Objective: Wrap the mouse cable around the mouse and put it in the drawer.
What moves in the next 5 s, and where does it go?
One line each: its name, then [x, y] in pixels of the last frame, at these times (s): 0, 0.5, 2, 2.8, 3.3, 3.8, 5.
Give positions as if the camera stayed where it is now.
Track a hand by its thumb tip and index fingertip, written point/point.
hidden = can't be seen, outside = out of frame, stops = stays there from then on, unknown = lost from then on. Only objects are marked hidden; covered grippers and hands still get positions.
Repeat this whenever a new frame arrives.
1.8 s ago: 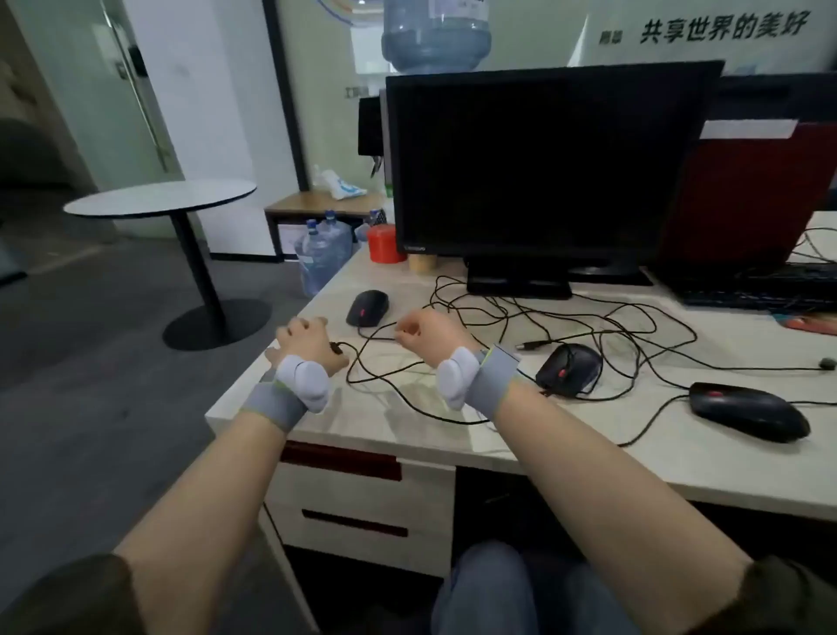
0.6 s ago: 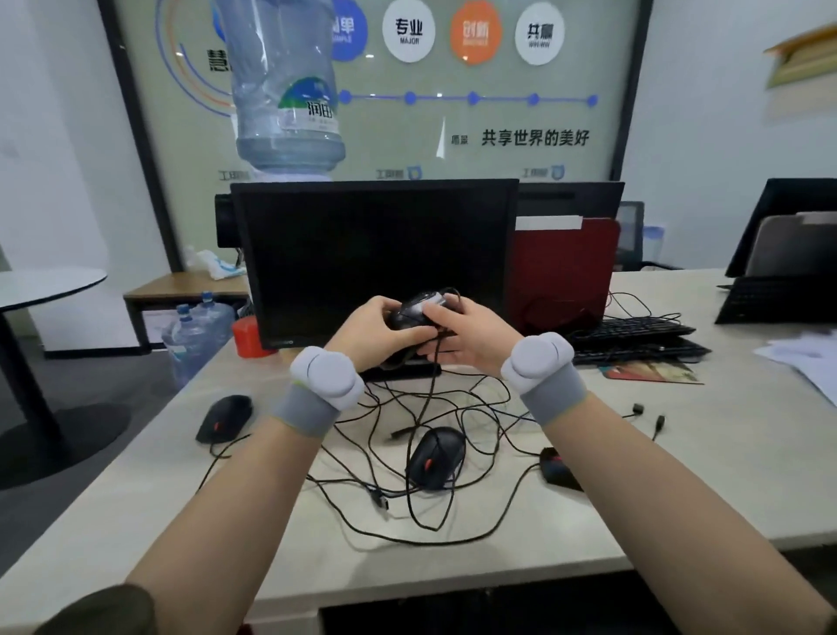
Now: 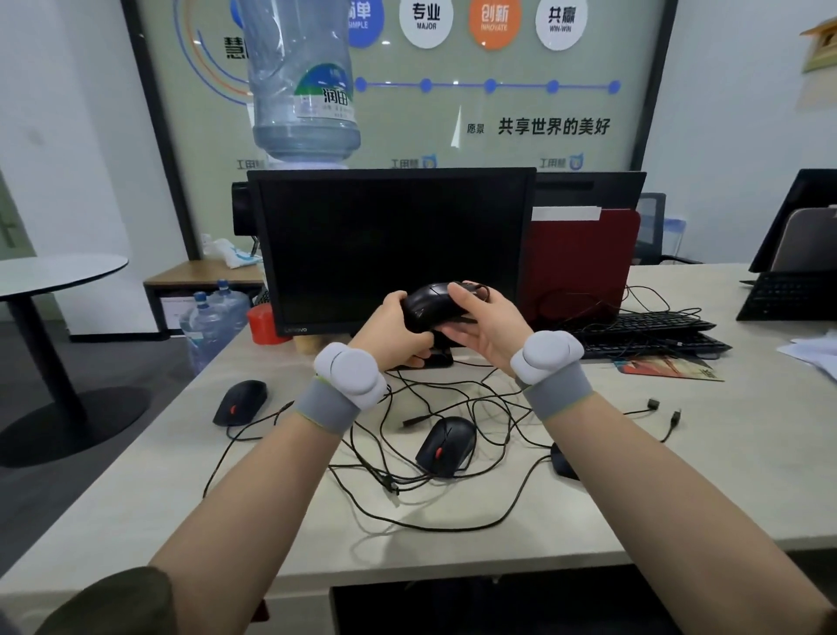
black wired mouse: [438, 304] [437, 308] [415, 361] [428, 315] [447, 383] [412, 313] [416, 297]
left hand: [432, 336]/[414, 292] [425, 332]/[420, 289] [405, 374]/[404, 335] [406, 315]/[413, 325] [439, 384]/[425, 363] [424, 314]/[393, 297] [378, 279]/[406, 296]
right hand: [449, 287]/[447, 286] [454, 293]/[463, 276] [465, 302]/[457, 302] [414, 376]/[404, 396] [441, 340]/[427, 337] [426, 301]/[425, 283] [413, 350]/[408, 374]

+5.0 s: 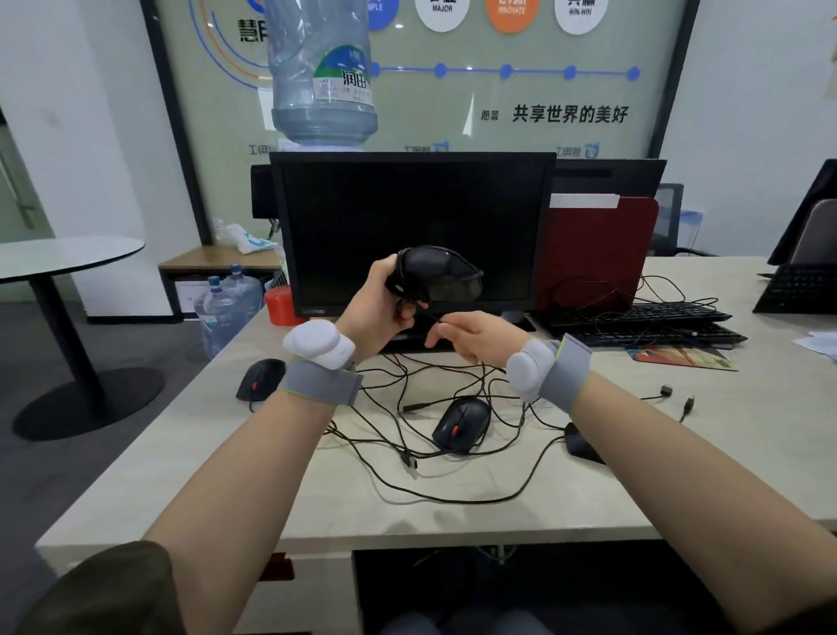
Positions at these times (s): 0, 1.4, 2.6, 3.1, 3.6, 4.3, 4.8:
black wired mouse: [438, 276] [447, 325] [432, 258] [451, 320] [425, 309] [454, 307] [467, 336]
left hand: [401, 257]/[429, 274] [412, 298]/[434, 325] [395, 264]/[412, 279] [416, 302]/[439, 312] [424, 304]/[408, 292] [411, 290]/[437, 304] [457, 324]/[451, 306]
right hand: [433, 328]/[428, 352] [474, 330]/[483, 345] [431, 337]/[421, 359] [463, 321]/[465, 339] [457, 309]/[469, 332] [454, 340]/[455, 353] [491, 305]/[485, 309]

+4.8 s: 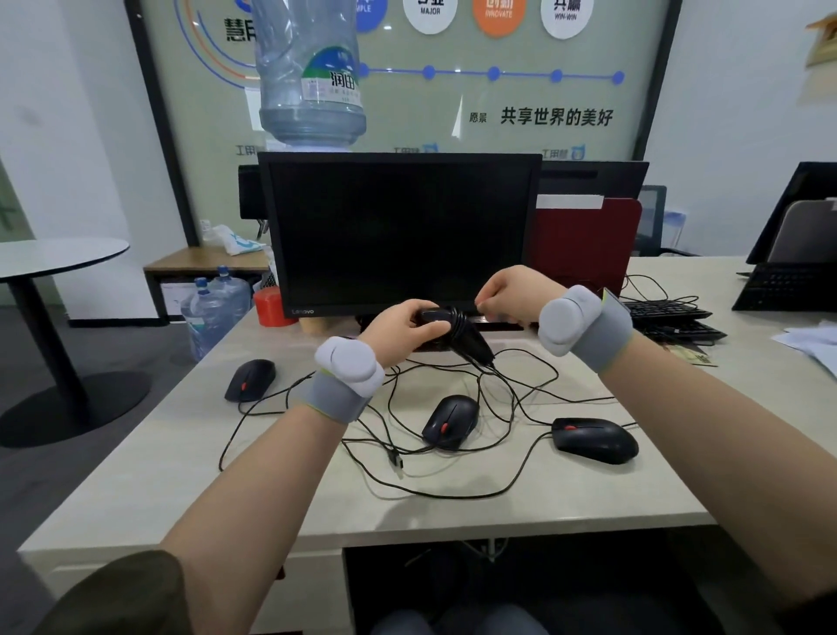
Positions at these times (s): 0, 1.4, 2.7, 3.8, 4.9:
black wired mouse: [456, 334] [395, 319] [180, 523] outside outside
desk drawer with red handle: [282, 584] [282, 584] outside outside outside
left hand: [446, 322]/[441, 304] [410, 336]/[372, 312] [159, 553]/[163, 558] outside outside
right hand: [480, 303]/[473, 308] [396, 299]/[395, 317] [196, 476]/[197, 477] [129, 575]/[133, 583] outside

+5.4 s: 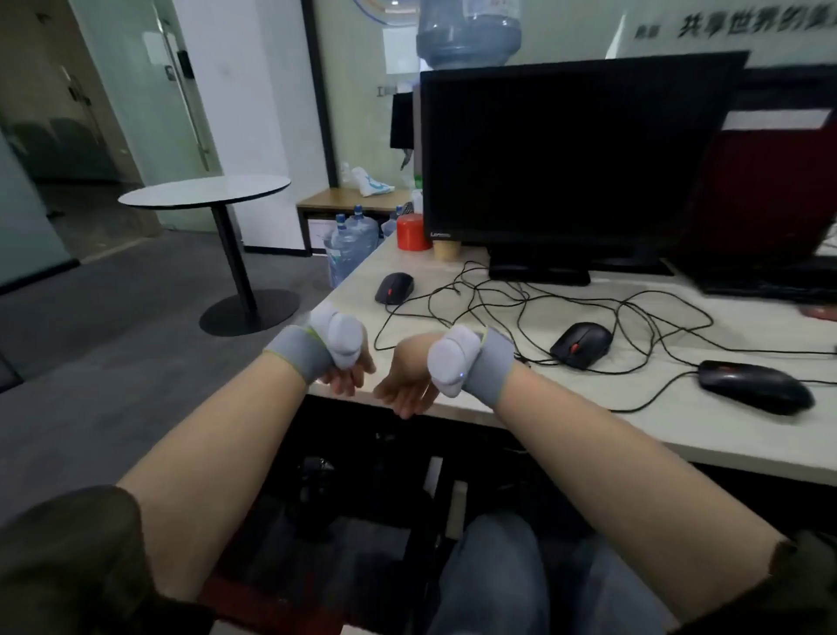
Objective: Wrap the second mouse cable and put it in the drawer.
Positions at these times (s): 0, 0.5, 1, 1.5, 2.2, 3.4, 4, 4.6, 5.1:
black wired mouse with red wheel: [755, 386] [755, 386] [749, 380] [709, 239] [688, 189] [633, 199] [625, 252] [636, 173] [626, 247]
left hand: [372, 375]/[358, 388] [650, 305]/[649, 312] [682, 387]/[674, 375] [637, 269]/[650, 291] [600, 325]/[586, 335] [619, 266]/[621, 260] [629, 214]/[631, 209] [606, 231]/[622, 248] [645, 221]/[646, 215]
right hand: [378, 400]/[398, 406] [680, 330]/[698, 336] [772, 405]/[766, 386] [695, 232]/[684, 250] [678, 189]/[662, 208] [624, 217]/[656, 194] [627, 280]/[627, 221] [638, 196]/[640, 183] [625, 263]/[634, 209]

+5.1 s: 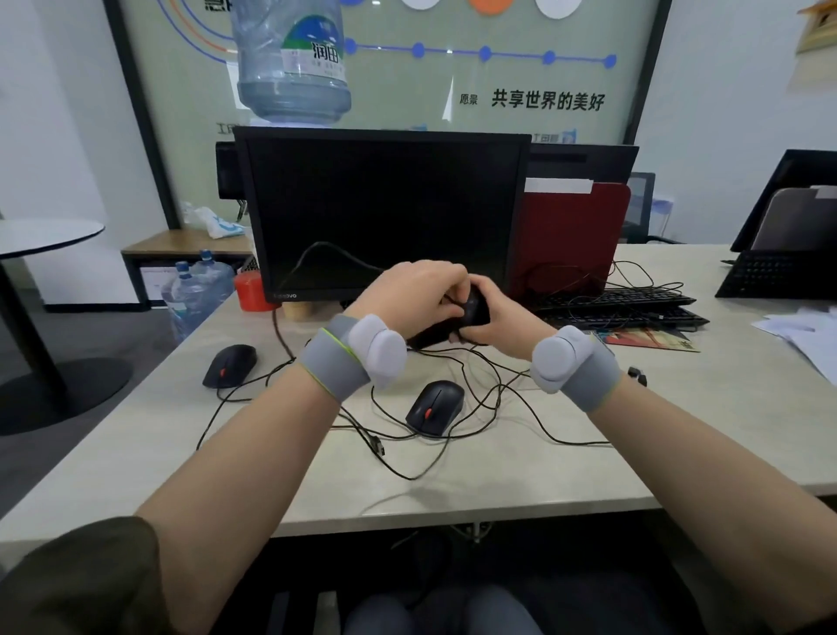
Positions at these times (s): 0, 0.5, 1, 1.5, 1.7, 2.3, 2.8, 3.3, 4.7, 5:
black wired mouse with red wheel: [451, 318] [417, 321] [465, 261] [446, 339] [434, 318] [486, 257] [458, 331] [448, 330] [430, 386] [431, 317]
left hand: [460, 298]/[461, 291] [422, 281]/[425, 283] [468, 346]/[476, 352] [454, 290]/[448, 287] [433, 288]/[446, 290] [471, 324]/[458, 318] [470, 279]/[459, 267] [444, 287]/[448, 296] [412, 333]/[420, 334] [401, 316]/[408, 320]
right hand: [454, 333]/[455, 278] [448, 337]/[426, 293] [478, 283]/[489, 247] [478, 345]/[454, 301] [473, 328]/[450, 282] [497, 279]/[509, 240] [484, 335]/[462, 292] [484, 337]/[458, 296] [462, 377]/[424, 348] [461, 332]/[437, 295]

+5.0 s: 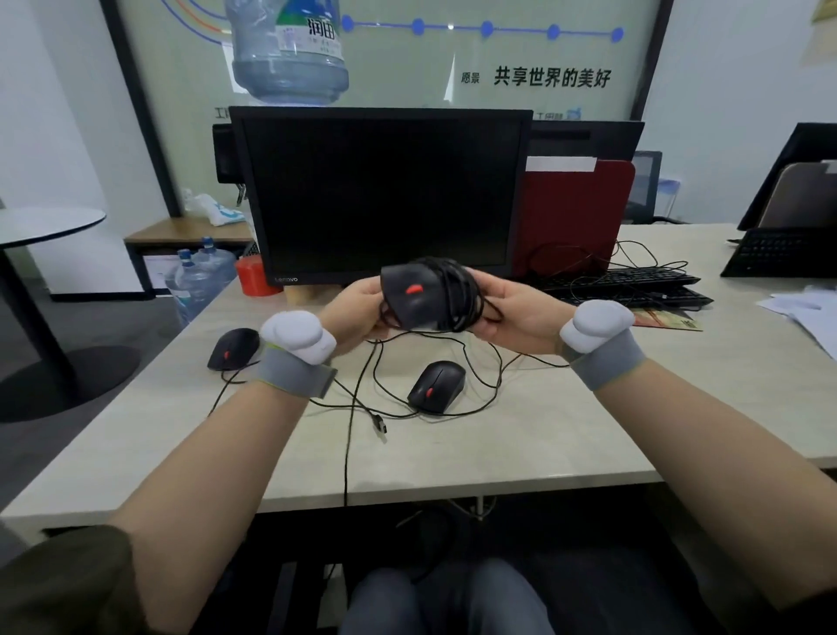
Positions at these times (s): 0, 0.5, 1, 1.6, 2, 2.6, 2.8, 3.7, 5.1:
black wired mouse with red wheel: [430, 296] [477, 264] [442, 347] [453, 244] [469, 298] [416, 286] [401, 272] [182, 505] outside
left hand: [401, 295]/[407, 299] [460, 306]/[464, 311] [432, 303]/[438, 306] [437, 300]/[453, 310] [442, 315]/[450, 318] [391, 264]/[414, 263] [366, 265]/[395, 256] [140, 503]/[160, 508] outside
right hand: [461, 310]/[436, 273] [490, 277]/[488, 238] [478, 343]/[445, 307] [468, 260]/[476, 226] [480, 318]/[463, 271] [448, 298]/[429, 261] [436, 291]/[424, 254] [202, 471]/[206, 488] [217, 596]/[221, 588]

